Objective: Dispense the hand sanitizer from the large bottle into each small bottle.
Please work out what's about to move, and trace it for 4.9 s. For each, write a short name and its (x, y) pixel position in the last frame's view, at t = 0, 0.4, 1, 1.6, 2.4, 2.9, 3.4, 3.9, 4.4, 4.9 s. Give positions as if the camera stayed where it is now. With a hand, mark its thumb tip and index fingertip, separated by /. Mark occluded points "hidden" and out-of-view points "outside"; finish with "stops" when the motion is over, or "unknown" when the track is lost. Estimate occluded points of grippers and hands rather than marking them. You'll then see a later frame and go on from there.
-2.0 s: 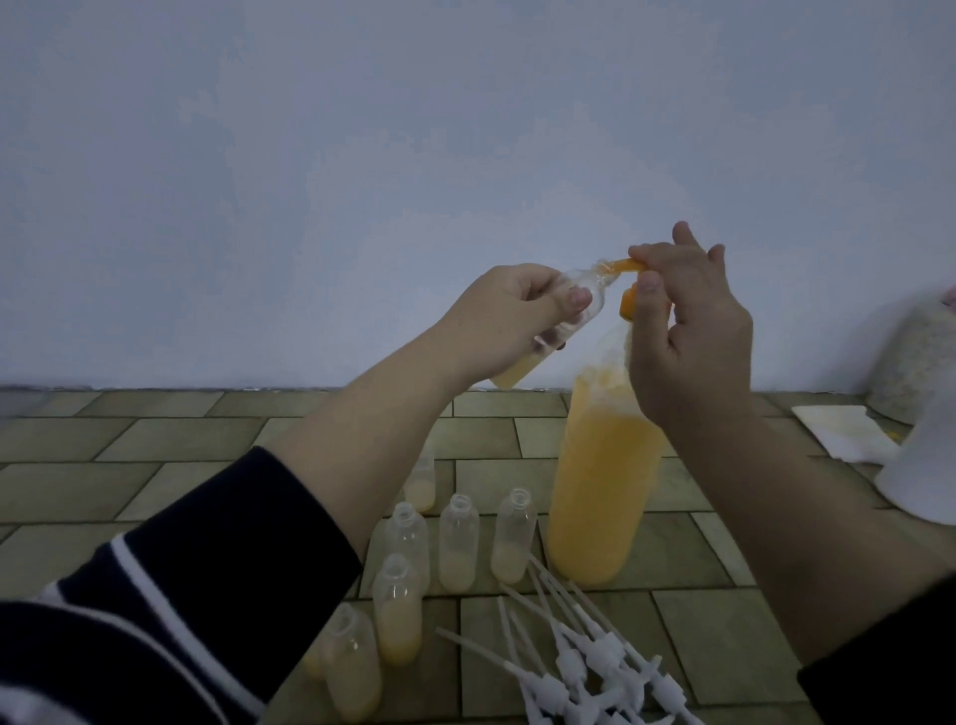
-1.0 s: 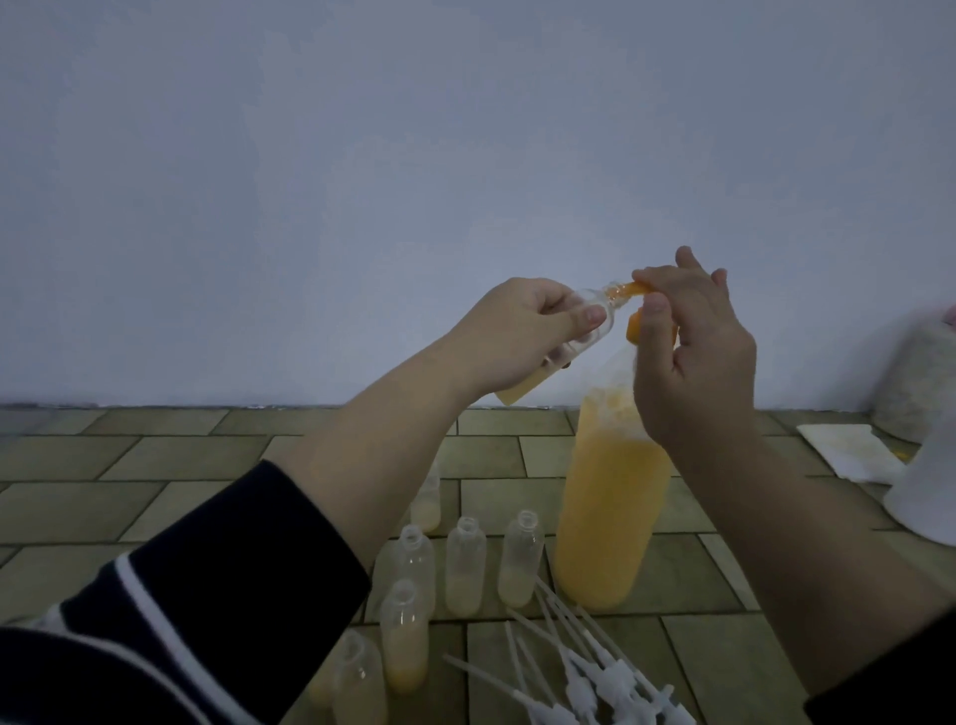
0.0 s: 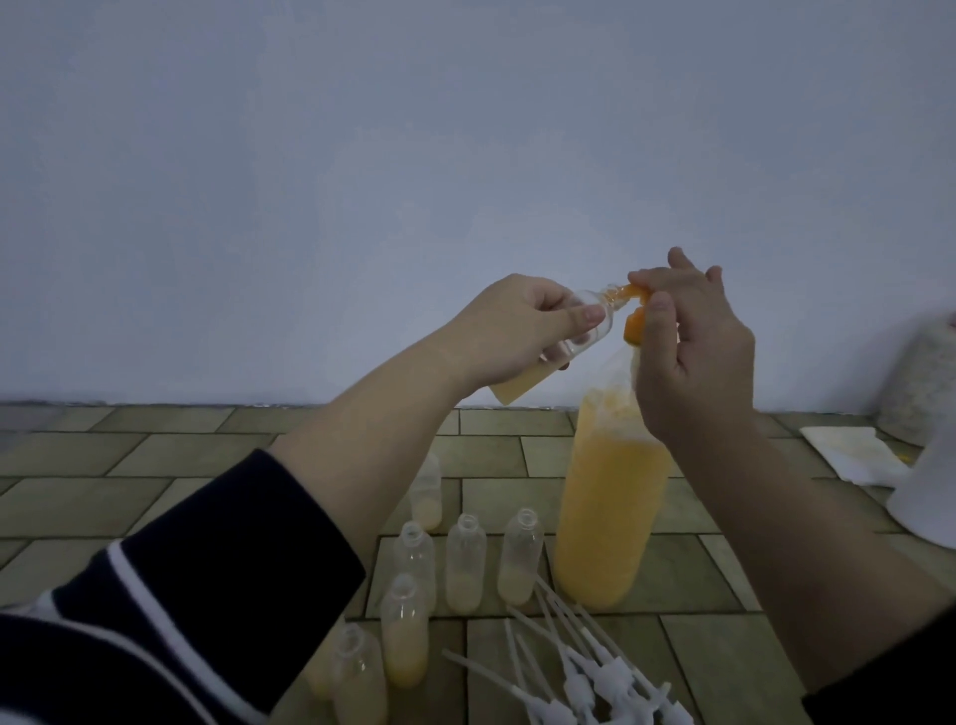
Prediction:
small clear plastic bottle: (554, 345) (558, 337) (558, 345) (559, 340) (567, 338) (516, 349) (325, 504) (336, 577) (351, 593) (351, 593)
left hand: (603, 304)/(591, 326) (610, 295)/(594, 316) (612, 302)/(598, 323) (607, 302)/(594, 320) (617, 295)/(599, 309) (572, 311)/(548, 298) (371, 482)/(363, 453) (363, 577)/(367, 536) (397, 575)/(423, 516) (410, 557)/(426, 512)
right hand: (668, 296)/(633, 279) (680, 287)/(643, 268) (680, 298)/(641, 279) (664, 297)/(638, 273) (678, 283)/(650, 262) (677, 269)/(646, 252) (666, 272)/(635, 255) (668, 271)/(641, 252) stops

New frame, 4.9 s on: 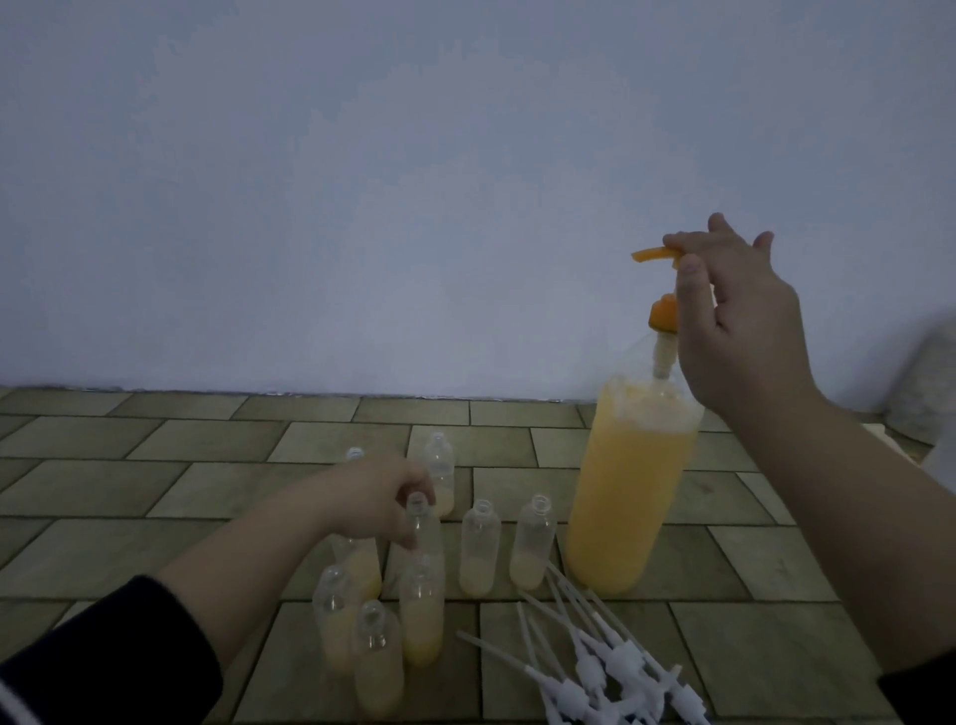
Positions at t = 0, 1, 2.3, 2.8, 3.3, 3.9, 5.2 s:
small clear plastic bottle: (420, 535) (566, 341) (593, 330) (584, 324) (589, 322) stops
left hand: (427, 539)/(442, 497) (590, 314)/(591, 306) (623, 293)/(626, 306) (616, 293)/(618, 302) (625, 287)/(625, 290) (629, 294)/(627, 304) (637, 289)/(627, 294)
right hand: (695, 260)/(664, 241) (697, 257)/(663, 242) (699, 263)/(663, 245) (687, 266)/(657, 246) (701, 265)/(668, 243) (676, 277)/(661, 253) (680, 271)/(662, 244)

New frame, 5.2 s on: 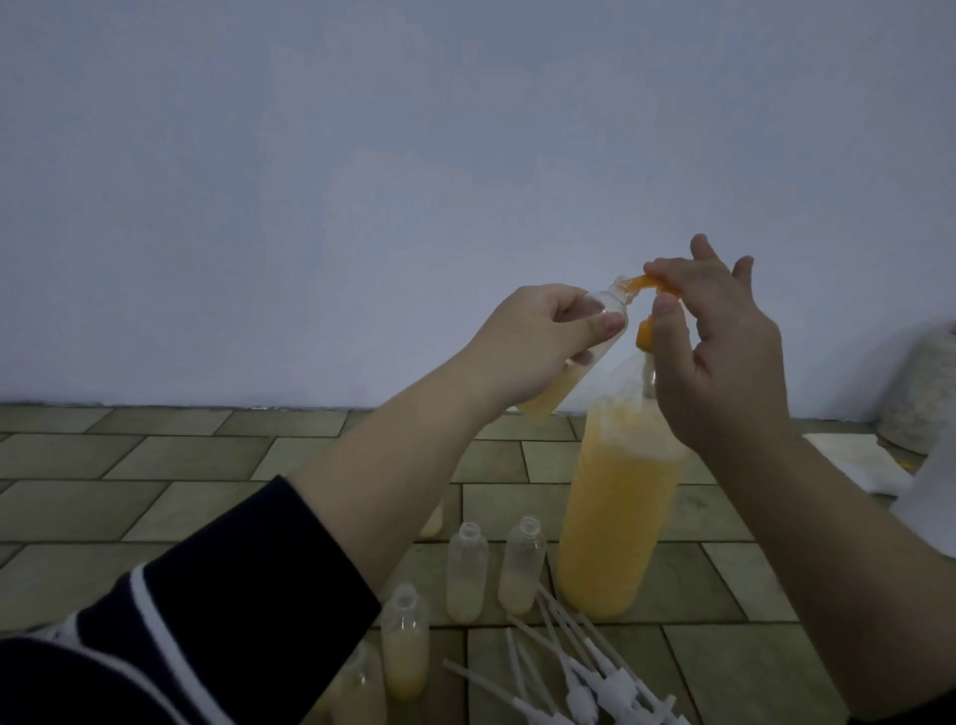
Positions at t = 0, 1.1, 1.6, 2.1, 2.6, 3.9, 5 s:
small clear plastic bottle: (577, 348) (568, 349) (564, 352) (411, 508) (405, 562) (407, 551) (407, 551)
small clear plastic bottle: (466, 573) (466, 573) (466, 573) (466, 573) (466, 573) (489, 412) (581, 313)
left hand: (623, 309)/(614, 312) (617, 307)/(606, 313) (612, 320)/(589, 306) (448, 495)/(427, 472) (425, 558)/(421, 509) (505, 389)/(489, 367) (612, 318)/(589, 276)
right hand: (667, 291)/(648, 262) (669, 295)/(645, 263) (669, 286)/(643, 256) (665, 285)/(637, 259) (675, 282)/(644, 257) (672, 279)/(655, 241) (651, 285)/(642, 244)

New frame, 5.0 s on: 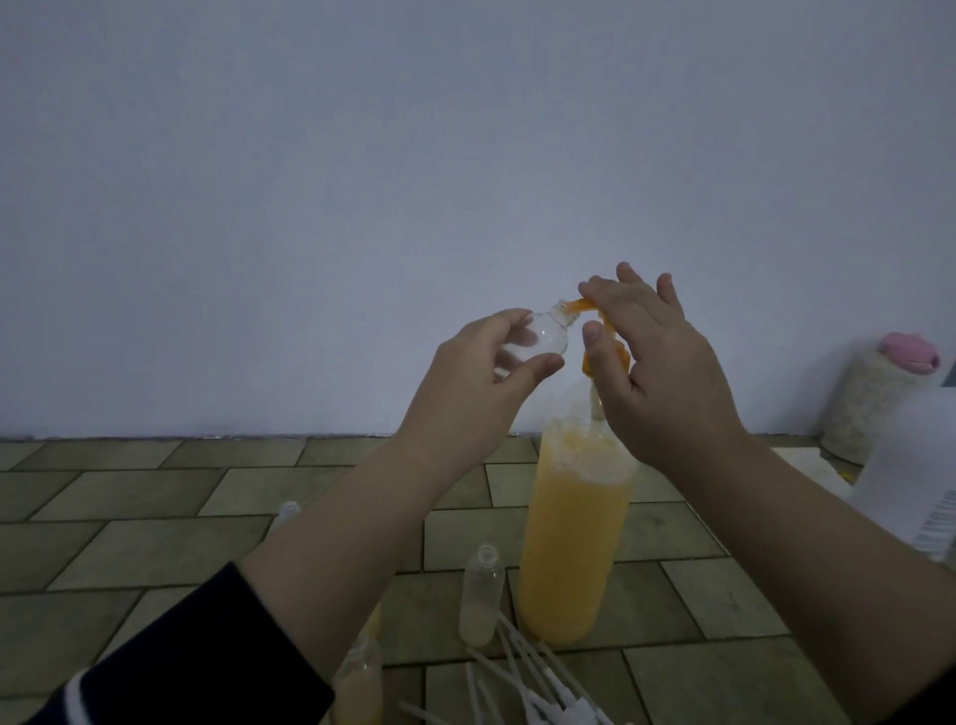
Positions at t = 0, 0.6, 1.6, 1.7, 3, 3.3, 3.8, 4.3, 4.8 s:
left hand: (557, 347)/(536, 306) (552, 356)/(532, 317) (557, 351)/(543, 319) (553, 351)/(538, 319) (567, 339)/(548, 304) (564, 354)/(547, 322) (567, 354)/(552, 316) (567, 345)/(554, 327) (573, 339)/(555, 312)
right hand: (590, 317)/(583, 276) (593, 326)/(575, 302) (594, 319)/(571, 305) (590, 321)/(566, 308) (601, 304)/(581, 289) (590, 340)/(576, 309) (592, 335)/(580, 310) (619, 315)/(583, 311) (627, 304)/(583, 301)

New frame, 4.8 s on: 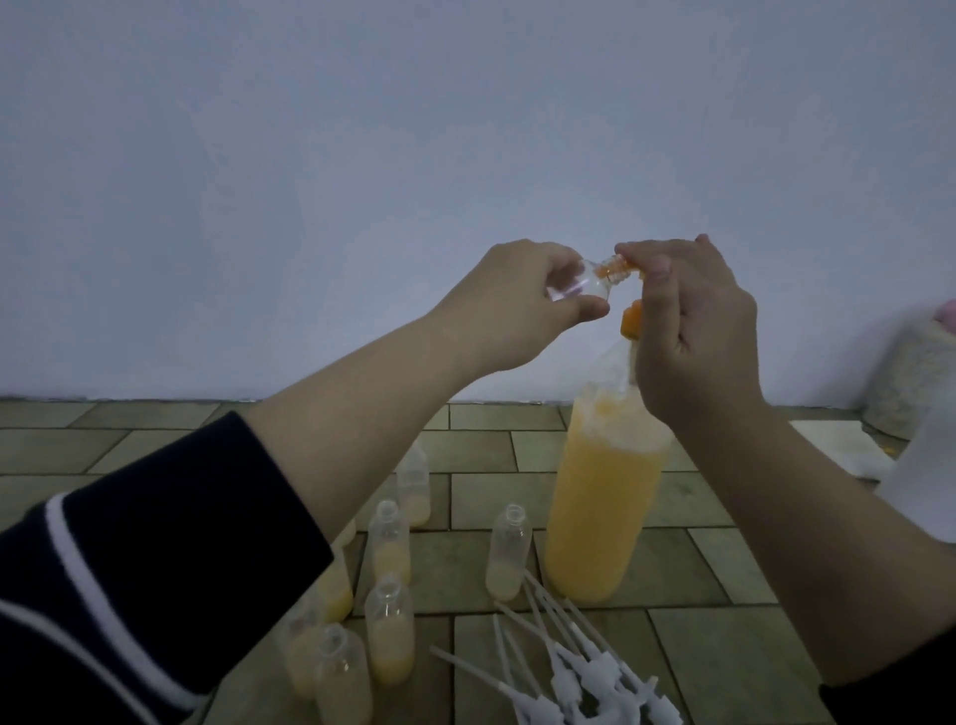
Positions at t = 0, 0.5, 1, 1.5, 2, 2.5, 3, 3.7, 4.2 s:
small clear plastic bottle: (572, 286) (560, 283) (569, 282) (564, 288) (559, 299) (449, 353) (245, 505) (235, 541) (260, 568)
left hand: (610, 295)/(591, 269) (600, 295)/(583, 276) (606, 292)/(589, 269) (605, 297)/(587, 276) (602, 305)/(581, 277) (518, 314)/(497, 285) (328, 436)/(308, 393) (285, 489)/(268, 459) (301, 561)/(298, 513)
right hand: (670, 256)/(621, 256) (666, 253)/(616, 249) (662, 256)/(619, 257) (655, 264)/(614, 260) (644, 277)/(612, 272) (647, 249)/(617, 262) stops

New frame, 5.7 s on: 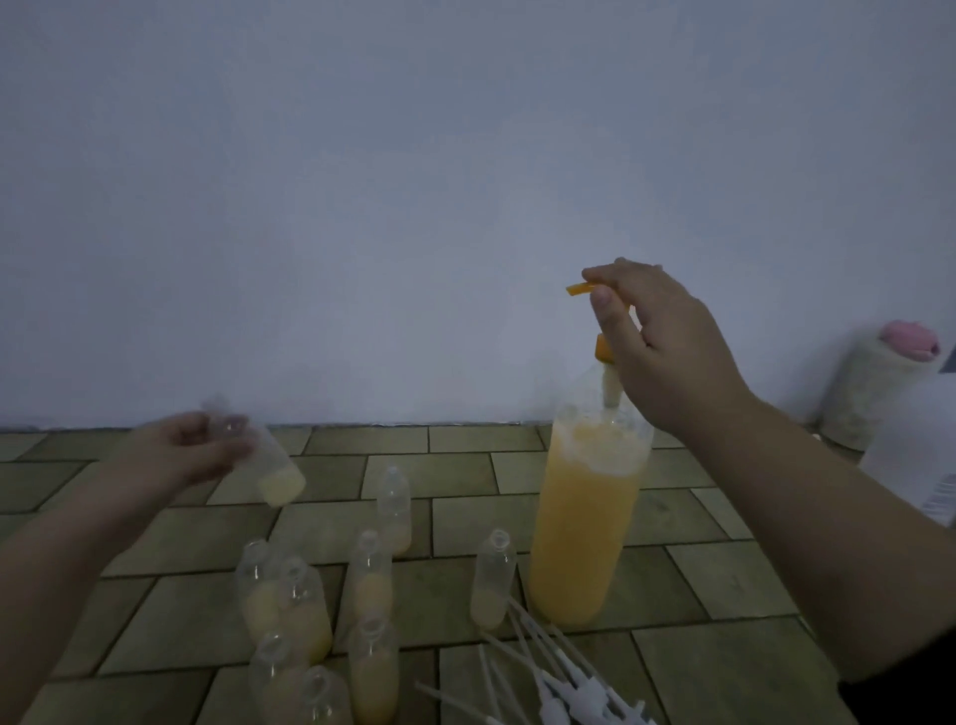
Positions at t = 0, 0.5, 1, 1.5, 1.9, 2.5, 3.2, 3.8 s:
small clear plastic bottle: (255, 453) (489, 390) (538, 338) (543, 322) (540, 338) (542, 339) (548, 337) (550, 328)
left hand: (266, 448)/(263, 431) (503, 364)/(505, 360) (556, 345)/(532, 304) (556, 317)/(545, 291) (555, 336)/(545, 321) (564, 334)/(550, 317) (569, 327)/(552, 318) (572, 319)/(557, 309)
right hand: (602, 285)/(580, 275) (626, 272)/(581, 266) (629, 275)/(585, 265) (637, 278)/(591, 270) (622, 305)/(586, 295) (625, 305)/(585, 294) (631, 296)/(592, 294) (625, 288)/(590, 286)

